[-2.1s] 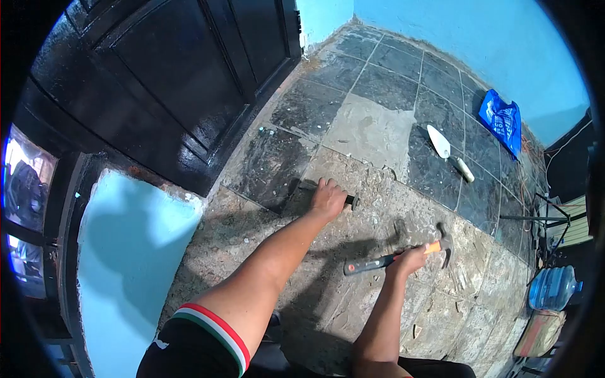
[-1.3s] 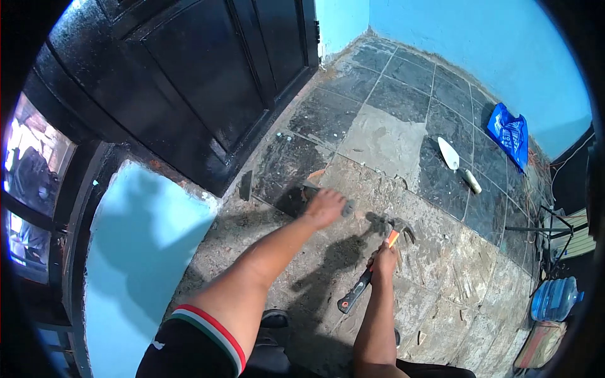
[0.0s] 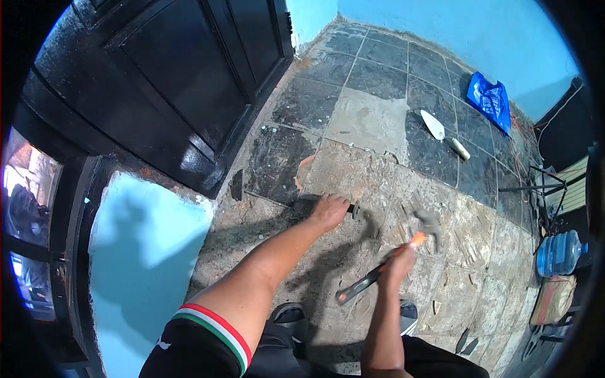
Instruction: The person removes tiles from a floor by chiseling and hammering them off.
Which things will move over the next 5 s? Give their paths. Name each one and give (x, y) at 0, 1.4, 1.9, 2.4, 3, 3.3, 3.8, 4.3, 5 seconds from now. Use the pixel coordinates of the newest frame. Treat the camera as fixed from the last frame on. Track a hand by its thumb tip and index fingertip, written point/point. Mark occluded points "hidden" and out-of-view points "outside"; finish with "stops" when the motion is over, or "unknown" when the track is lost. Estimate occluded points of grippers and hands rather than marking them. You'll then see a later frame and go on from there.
claw hammer with orange and black handle: (395, 260) (390, 253) (403, 248) (370, 251) (373, 252) (367, 253) (359, 250) (394, 236) (394, 210)
steel chisel with round black hand guard: (331, 205) (330, 201) (326, 199) (329, 198) (330, 200) (331, 199) (272, 196) (358, 167) (343, 192)
left hand: (340, 210)/(345, 203) (339, 208)/(344, 199) (334, 204)/(343, 196) (336, 203)/(342, 197) (340, 204)/(344, 200) (340, 203)/(342, 200) (283, 197)/(285, 191) (361, 180)/(369, 173) (351, 200)/(356, 190)
right hand: (414, 244)/(399, 248) (397, 232)/(391, 242) (415, 224)/(407, 235) (380, 231)/(372, 243) (383, 232)/(374, 245) (371, 235)/(365, 248) (364, 230)/(358, 242) (402, 217)/(395, 227) (401, 186)/(394, 199)

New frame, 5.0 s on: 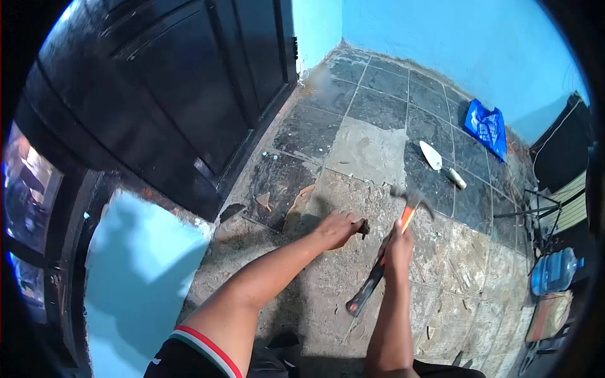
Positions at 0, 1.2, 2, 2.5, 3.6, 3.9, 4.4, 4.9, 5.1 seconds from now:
claw hammer with orange and black handle: (392, 243) (392, 233) (405, 226) (416, 219) (429, 217) (369, 234) (400, 230) stops
steel chisel with round black hand guard: (342, 224) (327, 215) (354, 181) (355, 185) (354, 180) (337, 182) (344, 194) stops
left hand: (350, 231)/(355, 222) (331, 221)/(343, 217) (359, 184)/(367, 180) (361, 186)/(365, 186) (360, 180)/(362, 180) (346, 185)/(348, 185) (348, 201)/(355, 193) (347, 200)/(352, 190) (345, 202)/(351, 190)
right hand: (400, 220)/(393, 233) (387, 220)/(386, 224) (403, 216)/(399, 221) (414, 208)/(411, 214) (436, 205)/(430, 209) (372, 224)/(368, 229) (401, 218)/(397, 224) stops

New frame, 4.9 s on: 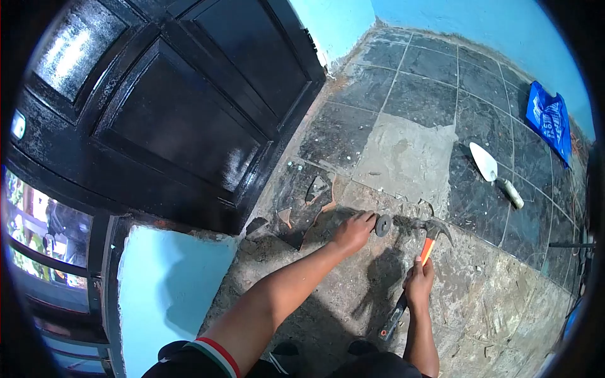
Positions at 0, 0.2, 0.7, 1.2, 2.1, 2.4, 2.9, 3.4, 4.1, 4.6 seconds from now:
claw hammer with orange and black handle: (417, 272) (420, 273) (419, 274) (390, 263) (437, 280) (413, 272) (414, 273) (407, 277) (439, 281) (434, 282)
steel chisel with round black hand guard: (361, 220) (357, 222) (354, 217) (350, 210) (355, 213) (358, 216) stops
left hand: (364, 227)/(373, 214) (361, 229)/(369, 215) (360, 223)/(367, 211) (359, 216)/(360, 209) (363, 219)/(369, 207) (367, 218)/(372, 208) (367, 217)/(372, 208) (367, 217)/(373, 208) stops
right hand: (419, 257)/(415, 264) (423, 257)/(418, 263) (424, 259)/(418, 264) (390, 251)/(389, 256) (438, 268)/(429, 272) (418, 258)/(412, 266) (419, 258)/(414, 267) (411, 260)/(406, 269) (448, 265)/(438, 272) (448, 270)/(436, 275)

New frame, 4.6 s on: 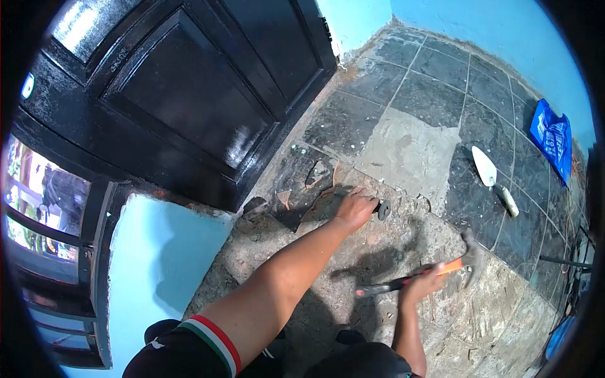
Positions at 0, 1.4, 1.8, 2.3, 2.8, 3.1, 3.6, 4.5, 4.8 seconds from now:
claw hammer with orange and black handle: (427, 275) (405, 266) (425, 274) (424, 279) (421, 265) (428, 266) (481, 196) (387, 240) (378, 248)
steel chisel with round black hand guard: (360, 203) (360, 209) (360, 209) (358, 206) (331, 212) (360, 195) (353, 189) (359, 189) (359, 188)
left hand: (367, 207)/(373, 201) (354, 286)/(360, 266) (365, 244)/(373, 225) (365, 216)/(372, 209) (339, 217)/(349, 209) (367, 204)/(376, 195) (361, 197)/(367, 192) (367, 196)/(373, 190) (368, 195)/(374, 189)
right hand: (442, 264)/(429, 269) (402, 248)/(404, 253) (427, 258)/(425, 267) (427, 265)/(423, 273) (425, 250)/(419, 261) (430, 251)/(426, 260) (472, 171)/(471, 185) (399, 224)/(390, 230) (390, 229)/(380, 239)

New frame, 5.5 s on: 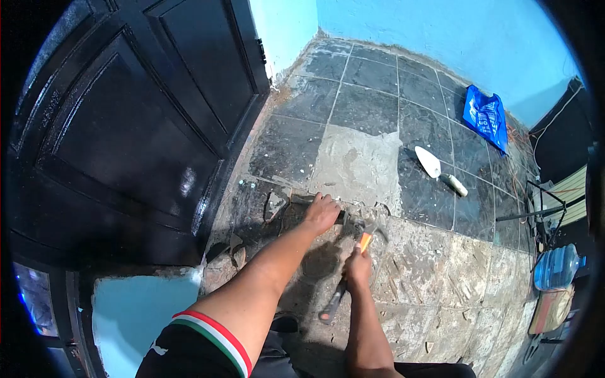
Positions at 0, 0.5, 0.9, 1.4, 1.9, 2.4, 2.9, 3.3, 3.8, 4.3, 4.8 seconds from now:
claw hammer with orange and black handle: (354, 266) (367, 266) (388, 264) (384, 265) (363, 264) (382, 256) (386, 264) (383, 267) (373, 272) (377, 274) (374, 278)
steel chisel with round black hand guard: (321, 210) (322, 210) (322, 209) (321, 208) (328, 214) (326, 209) (324, 215) (324, 215) (324, 215) (326, 237) (322, 229)
left hand: (333, 213)/(334, 212) (331, 213)/(332, 212) (332, 213)/(333, 211) (331, 212)/(332, 206) (346, 230)/(345, 196) (355, 223)/(346, 195) (311, 214)/(318, 195) (286, 212)/(292, 189) (312, 221)/(316, 201) (336, 248)/(340, 244) (330, 243)/(338, 235)
right hand: (367, 245)/(359, 256) (385, 246)/(373, 253) (410, 250)/(395, 255) (399, 250)/(386, 255) (374, 239)/(366, 250) (391, 234)/(383, 245) (395, 239)/(388, 252) (383, 245)/(382, 256) (372, 253)/(373, 260) (376, 255)/(375, 262) (373, 258)/(374, 265)

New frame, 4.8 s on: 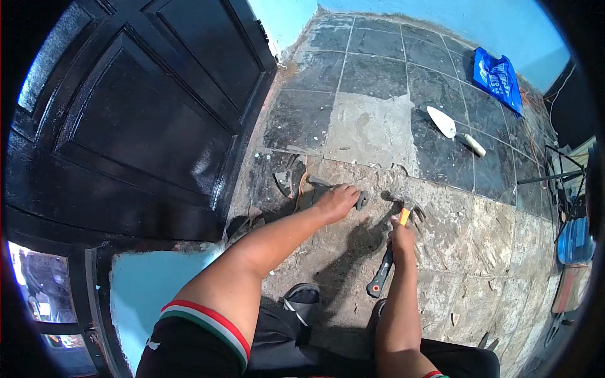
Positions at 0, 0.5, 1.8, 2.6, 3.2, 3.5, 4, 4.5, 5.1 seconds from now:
claw hammer with orange and black handle: (395, 241) (391, 242) (373, 255) (377, 251) (395, 251) (350, 249) (355, 246) (360, 248) (384, 249)
left hand: (347, 204)/(355, 196) (341, 197)/(346, 187) (338, 200)/(347, 192) (339, 197)/(345, 191) (338, 193)/(345, 187) (334, 197)/(342, 186) (337, 192)/(345, 186) (340, 193)/(346, 189) (342, 191)/(344, 190)
right hand: (393, 219)/(394, 227) (400, 224)/(394, 229) (379, 241)/(374, 247) (394, 234)/(385, 241) (415, 235)/(402, 240) (358, 231)/(351, 239) (364, 223)/(355, 231) (372, 226)/(362, 236) (400, 227)/(389, 236)

